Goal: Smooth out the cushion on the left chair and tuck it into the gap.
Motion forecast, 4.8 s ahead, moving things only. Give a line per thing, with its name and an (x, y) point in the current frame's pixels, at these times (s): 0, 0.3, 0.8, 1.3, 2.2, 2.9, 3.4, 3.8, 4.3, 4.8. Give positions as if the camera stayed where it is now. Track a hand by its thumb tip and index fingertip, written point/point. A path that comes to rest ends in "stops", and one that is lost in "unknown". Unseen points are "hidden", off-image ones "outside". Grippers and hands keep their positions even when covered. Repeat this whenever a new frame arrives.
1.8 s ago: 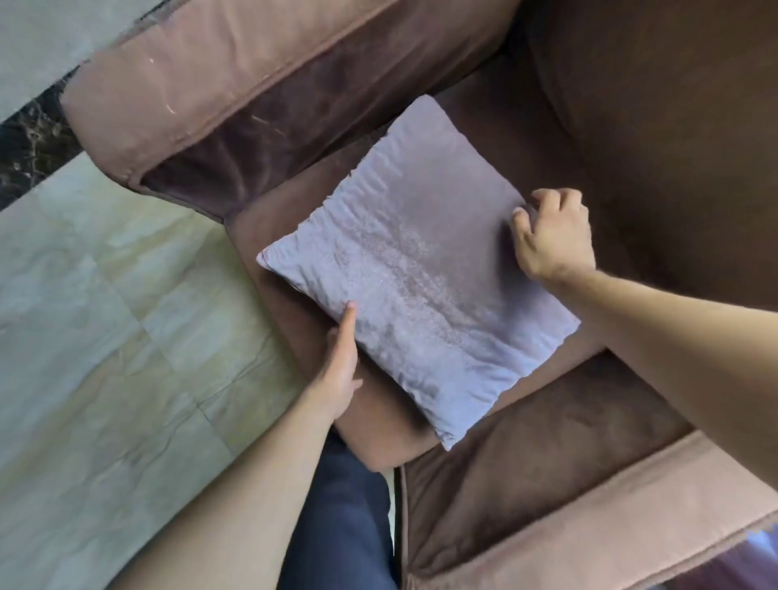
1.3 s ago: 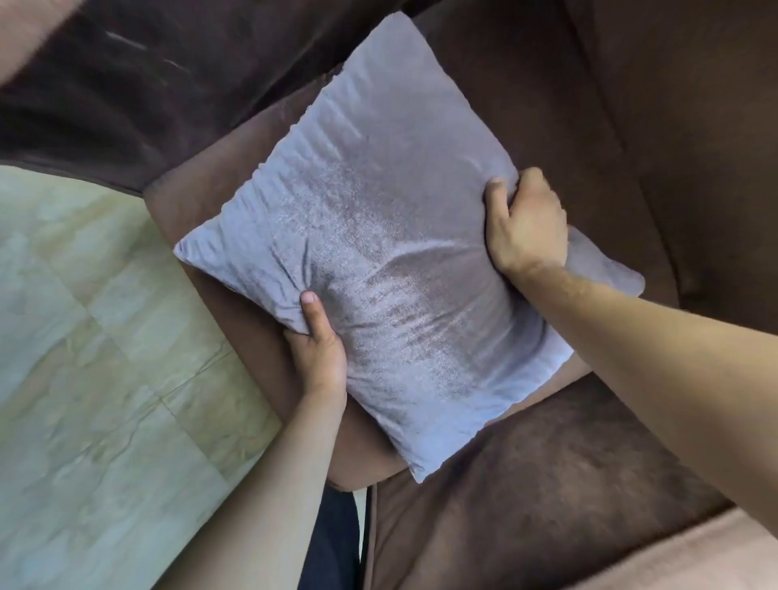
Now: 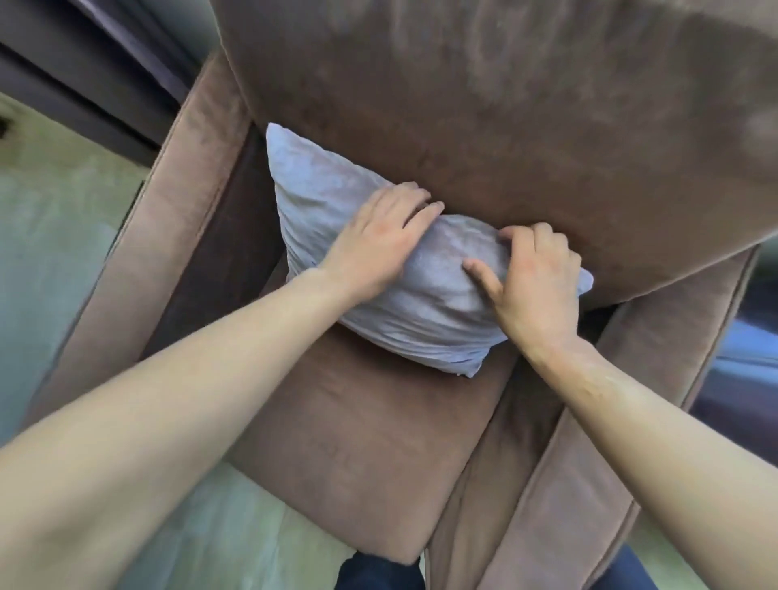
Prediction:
wrinkled gray velvet cushion: (407, 274) (414, 264) (415, 254) (401, 256) (400, 257) (375, 274) (368, 267) (377, 264) stops
left hand: (397, 229)/(414, 212) (403, 187)/(380, 193) (550, 275)/(546, 251) (574, 257)/(551, 259) (490, 236)/(474, 205) (291, 294)/(292, 292) (278, 308)/(296, 318) (349, 345)/(351, 333) (358, 352)/(361, 342) (387, 362)/(385, 352)
right hand: (475, 256)/(509, 244) (516, 247)/(532, 263) (552, 329)/(542, 317) (474, 371)/(473, 368) (424, 383)/(425, 399) (279, 144)/(276, 107) (280, 122)/(289, 122) (350, 189)/(371, 186) (398, 186)/(407, 205) (480, 213)/(475, 211)

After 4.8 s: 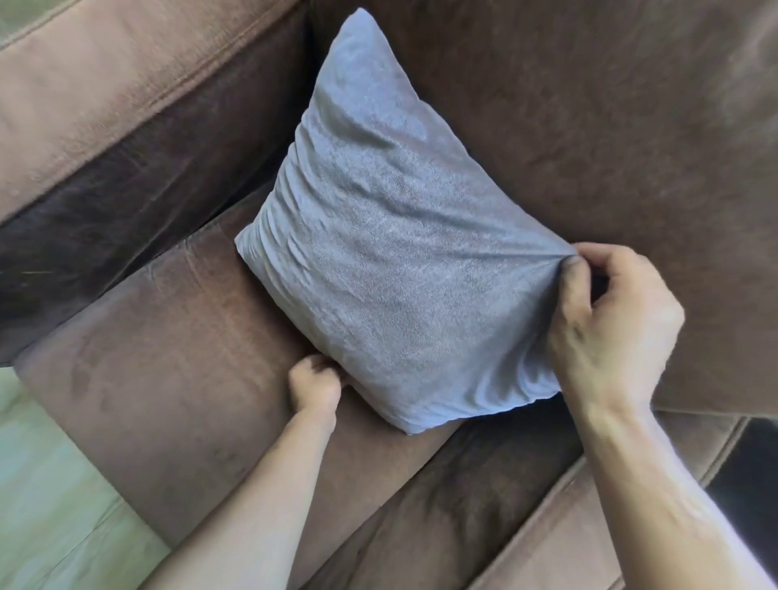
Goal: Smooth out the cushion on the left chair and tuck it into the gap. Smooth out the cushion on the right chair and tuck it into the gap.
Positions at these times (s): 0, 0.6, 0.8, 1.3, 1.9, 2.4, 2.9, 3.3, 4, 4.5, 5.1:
wrinkled gray velvet cushion: (395, 255) (393, 252) (400, 257) (416, 265) (414, 280) (426, 326) (427, 318) (425, 320) (425, 320) (425, 320) hidden
left hand: (340, 373)/(342, 360) (390, 431)/(396, 425) (381, 436)/(385, 441) (383, 449)/(391, 456) (415, 432)/(394, 425) (384, 327)/(395, 258) (418, 221)/(395, 137) (401, 234)/(396, 160) outside/(437, 532) outside unknown
right hand: (582, 261)/(569, 255) (612, 344)/(592, 307) (633, 350)/(616, 318) (677, 380)/(662, 350) (642, 417)/(669, 384) (495, 387)/(524, 334) (484, 348)/(516, 298) (492, 395)/(509, 341) outside unknown

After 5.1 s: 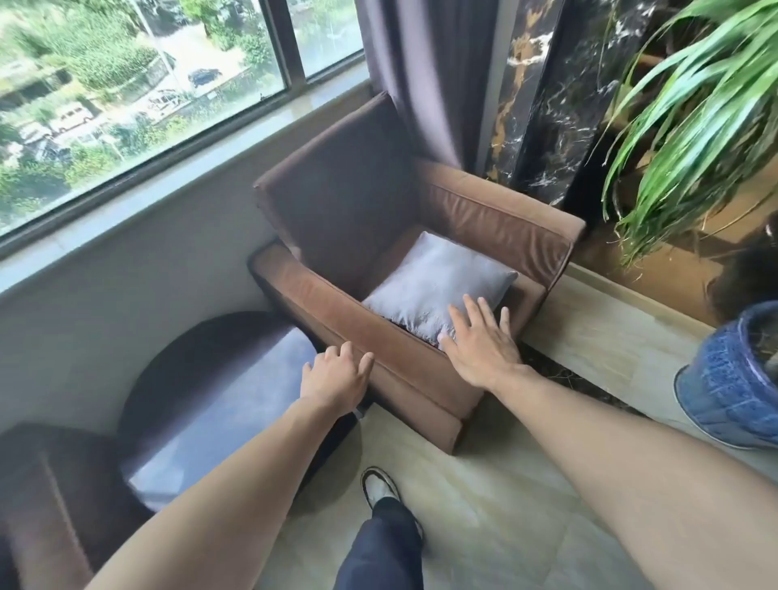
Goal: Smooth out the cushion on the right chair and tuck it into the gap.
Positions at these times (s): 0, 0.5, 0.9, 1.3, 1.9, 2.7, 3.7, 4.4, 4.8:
smooth gray satin cushion: (438, 287) (438, 287) (438, 287) (438, 287) (437, 284) (393, 210) (385, 219) (385, 218) (392, 233)
left hand: (367, 355)/(350, 360) (404, 267)/(393, 278) (394, 263)/(383, 278) (402, 286)/(390, 306) (388, 293)/(401, 308) (343, 232)/(336, 226) (326, 236)/(336, 240) (344, 244)/(337, 245) (331, 234)/(337, 233)
right hand: (443, 332)/(454, 305) (472, 243)/(484, 230) (460, 235)/(466, 231) (457, 248)/(463, 245) (461, 240)/(468, 250) (360, 211)/(353, 203) (399, 152)/(405, 167) (390, 300)/(383, 303) (388, 330)/(382, 316)

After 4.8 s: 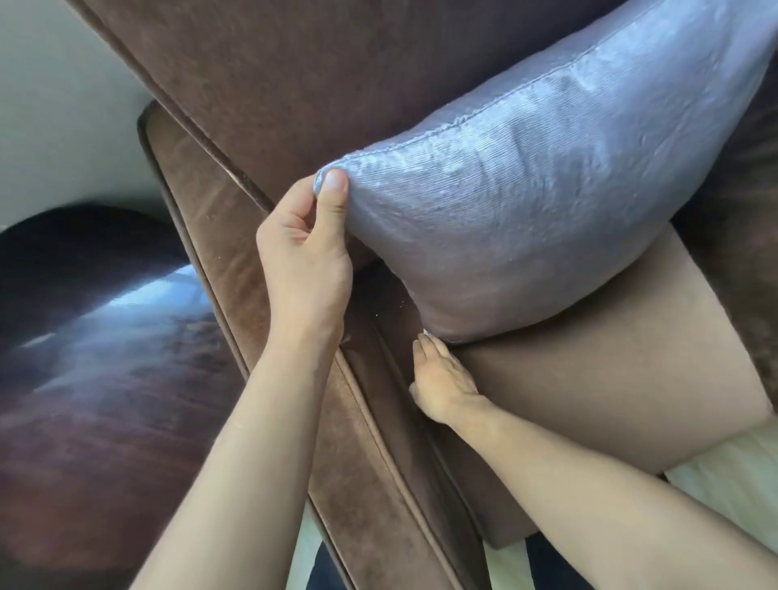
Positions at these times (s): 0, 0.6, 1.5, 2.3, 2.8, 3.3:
smooth gray satin cushion: (547, 195) (540, 186) (565, 176) (573, 194) (570, 190) (567, 186)
left hand: (335, 175)/(360, 175) (328, 164)/(350, 170) (729, 36)/outside outside unknown
right hand: (415, 379)/(420, 335) (421, 390)/(421, 369) (600, 294)/(580, 294) (649, 232)/(628, 243) unknown

